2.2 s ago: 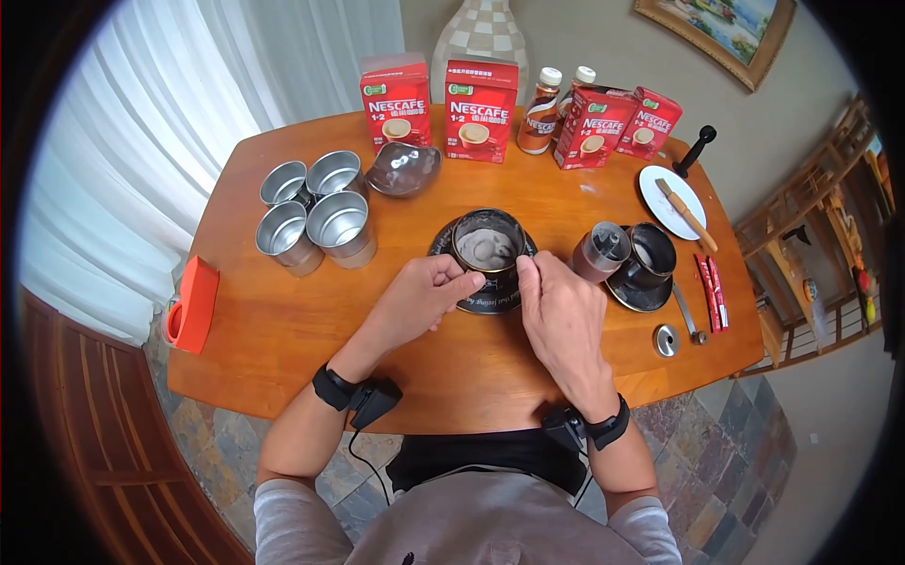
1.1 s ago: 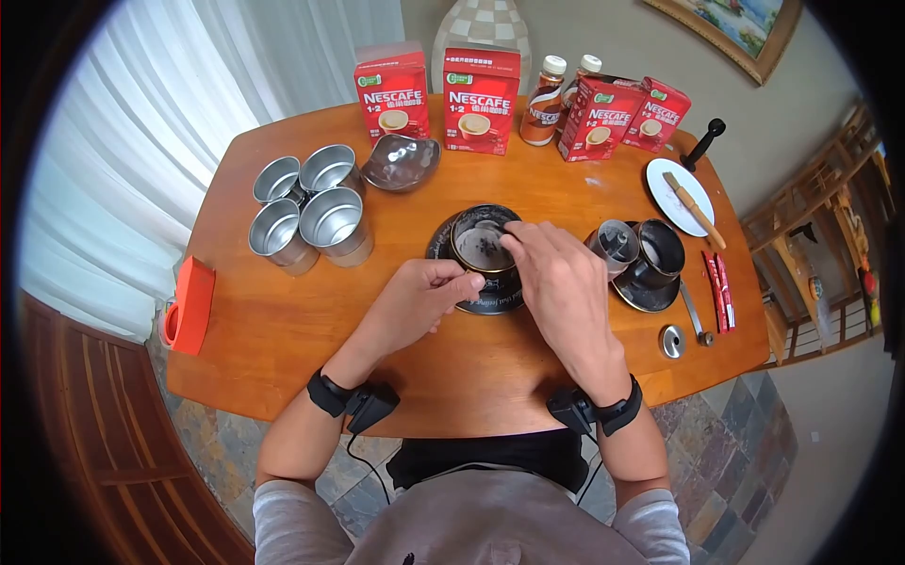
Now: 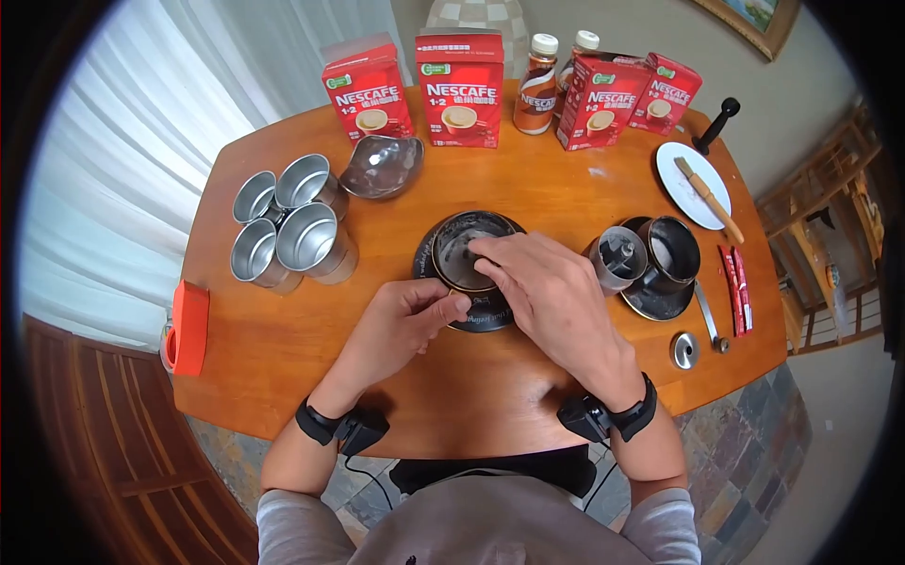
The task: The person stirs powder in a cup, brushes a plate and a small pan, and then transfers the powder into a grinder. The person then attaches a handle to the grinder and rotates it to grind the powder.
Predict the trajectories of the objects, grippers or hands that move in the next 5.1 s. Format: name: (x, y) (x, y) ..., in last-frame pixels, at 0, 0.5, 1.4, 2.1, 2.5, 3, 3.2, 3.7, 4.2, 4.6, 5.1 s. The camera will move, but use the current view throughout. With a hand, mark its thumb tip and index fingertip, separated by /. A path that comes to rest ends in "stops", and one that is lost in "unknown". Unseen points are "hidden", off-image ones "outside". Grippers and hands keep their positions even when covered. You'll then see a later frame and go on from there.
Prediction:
small metal spoon: (468, 251) (468, 253) (469, 253) (481, 275) (484, 268) (490, 251) (465, 268) (483, 255) (481, 236) (473, 260) (457, 260)
right hand: (492, 273)/(489, 252) (492, 275)/(488, 255) (492, 268)/(490, 254) (497, 265)/(497, 259) (500, 261)/(502, 257) (501, 252)/(506, 248) (483, 265)/(486, 259) (498, 254)/(501, 249) (497, 253)/(496, 239) (488, 264)/(487, 255) (483, 266)/(485, 260)

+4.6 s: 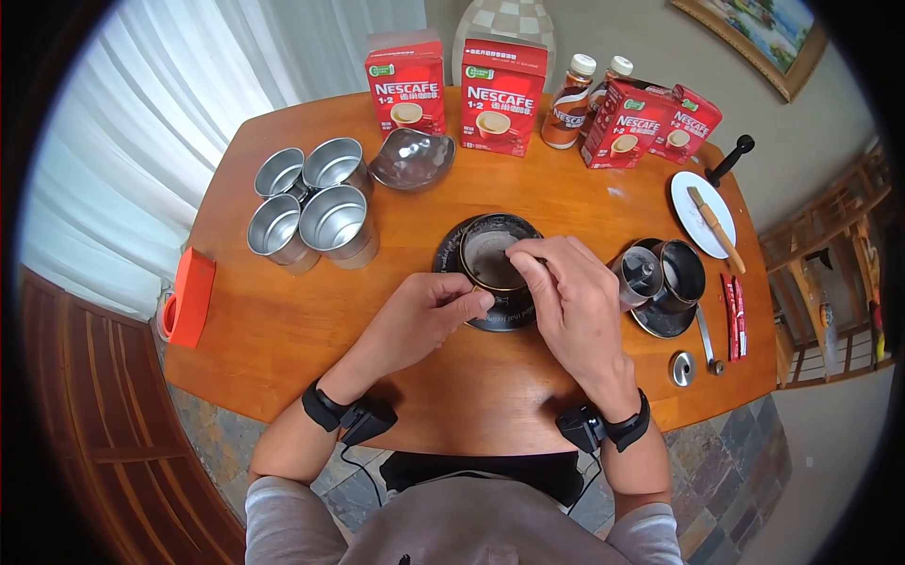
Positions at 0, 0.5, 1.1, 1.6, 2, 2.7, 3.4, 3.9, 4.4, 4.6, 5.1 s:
small metal spoon: (506, 258) (491, 256) (511, 273) (503, 273) (502, 269) (515, 265) (497, 274) (504, 273) (503, 252) (506, 257) (503, 260)

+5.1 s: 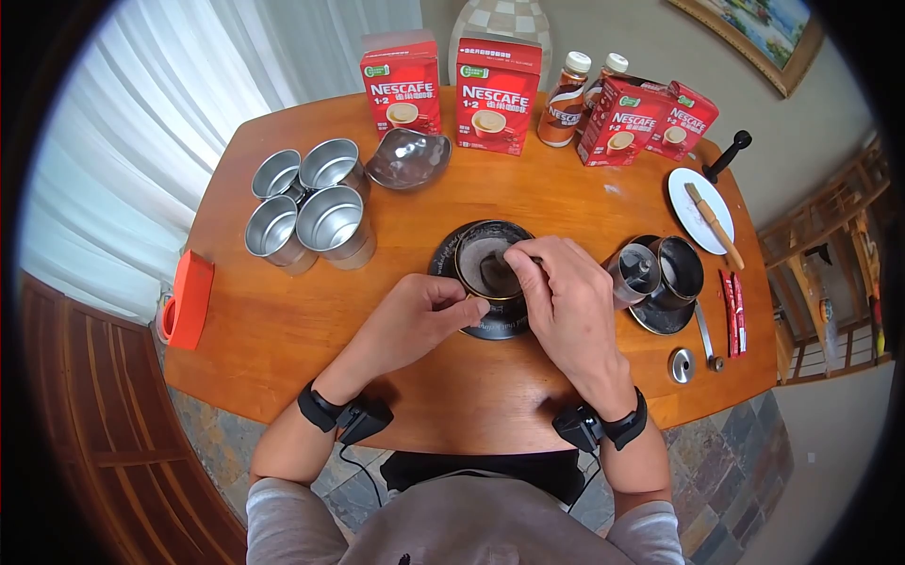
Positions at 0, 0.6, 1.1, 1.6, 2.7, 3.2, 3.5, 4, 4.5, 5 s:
right hand: (514, 260)/(521, 254) (510, 263)/(517, 258) (511, 262)/(518, 258) (505, 268)/(512, 263) (517, 257)/(521, 251) (511, 259)/(518, 256) (515, 258)/(521, 255) (511, 267)/(516, 262) (509, 271)/(514, 262) (506, 278)/(507, 268)

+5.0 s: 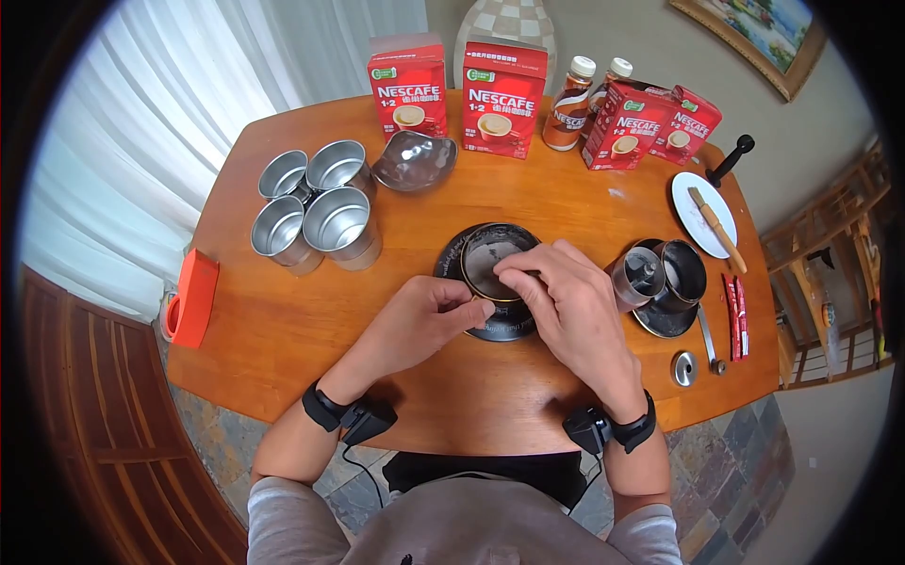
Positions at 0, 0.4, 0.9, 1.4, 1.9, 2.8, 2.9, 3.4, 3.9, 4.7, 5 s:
small metal spoon: (495, 257) (502, 263) (506, 266) (496, 278) (494, 277) (491, 272) (489, 260) (492, 278) (494, 280) (496, 268) (492, 260)

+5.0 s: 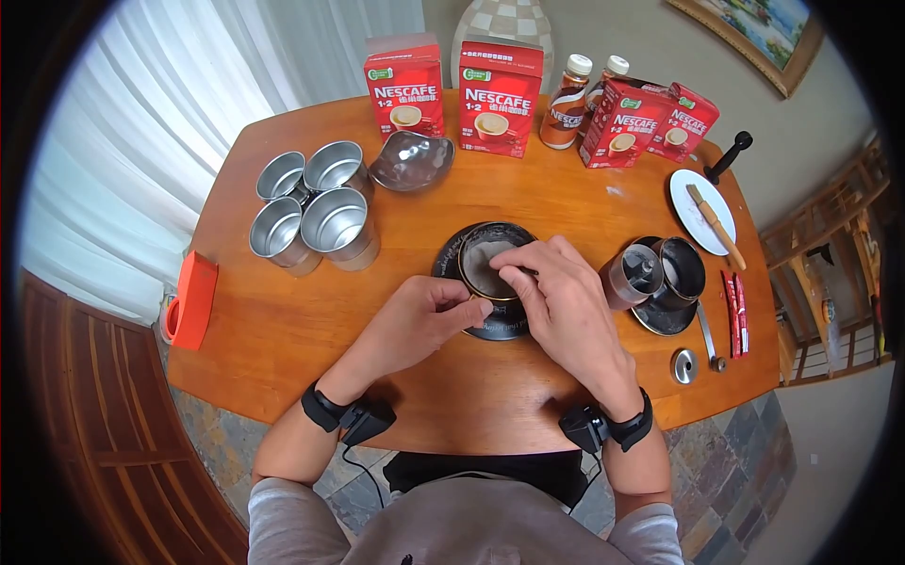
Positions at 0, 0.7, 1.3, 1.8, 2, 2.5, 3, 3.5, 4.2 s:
small metal spoon: (489, 258) (505, 262) (494, 270) (502, 275) (492, 269) (494, 289) (514, 277) (506, 290) (508, 305)
left hand: (487, 307)/(474, 327) (481, 307)/(472, 318) (472, 295)/(462, 305) (472, 298)/(458, 307) (462, 303)/(455, 312) (461, 302)/(456, 309) (461, 302)/(452, 306) (456, 304)/(445, 302) (458, 310)/(451, 307)
right hand: (510, 272)/(510, 264) (522, 267)/(524, 260) (521, 294)/(513, 278) (529, 300)/(522, 279) (516, 301)/(509, 284) (525, 316)/(517, 296) (535, 307)/(531, 289) (531, 314)/(528, 293) (530, 341)/(526, 320)

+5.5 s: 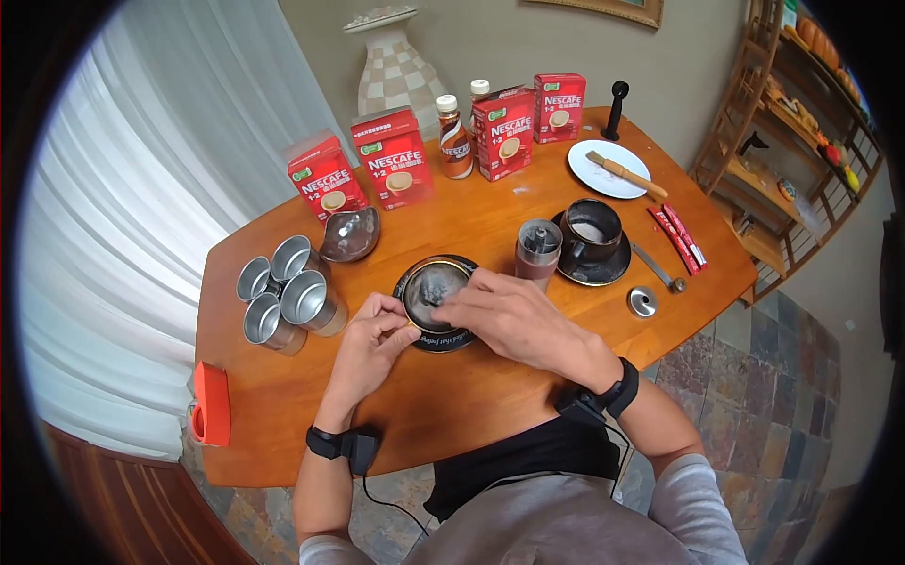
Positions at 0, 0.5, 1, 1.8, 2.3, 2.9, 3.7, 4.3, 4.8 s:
small metal spoon: (436, 304) (441, 312) (452, 287) (450, 293) (453, 300) hidden hidden hidden hidden
left hand: (418, 332)/(412, 333) (416, 332)/(412, 334) (418, 333)/(414, 335) (424, 335)/(410, 336) (427, 339)/(410, 336) (430, 339)/(409, 338) (403, 313)/(405, 332) (415, 314)/(418, 326) (417, 313)/(418, 327)
right hand: (469, 325)/(447, 314) (473, 329)/(451, 319) (485, 305)/(470, 289) (476, 327)/(466, 312) (476, 346)/(464, 327) (461, 335)/(460, 324) (438, 312)/(447, 296) (432, 295)/(439, 279) (428, 288)/(432, 275)

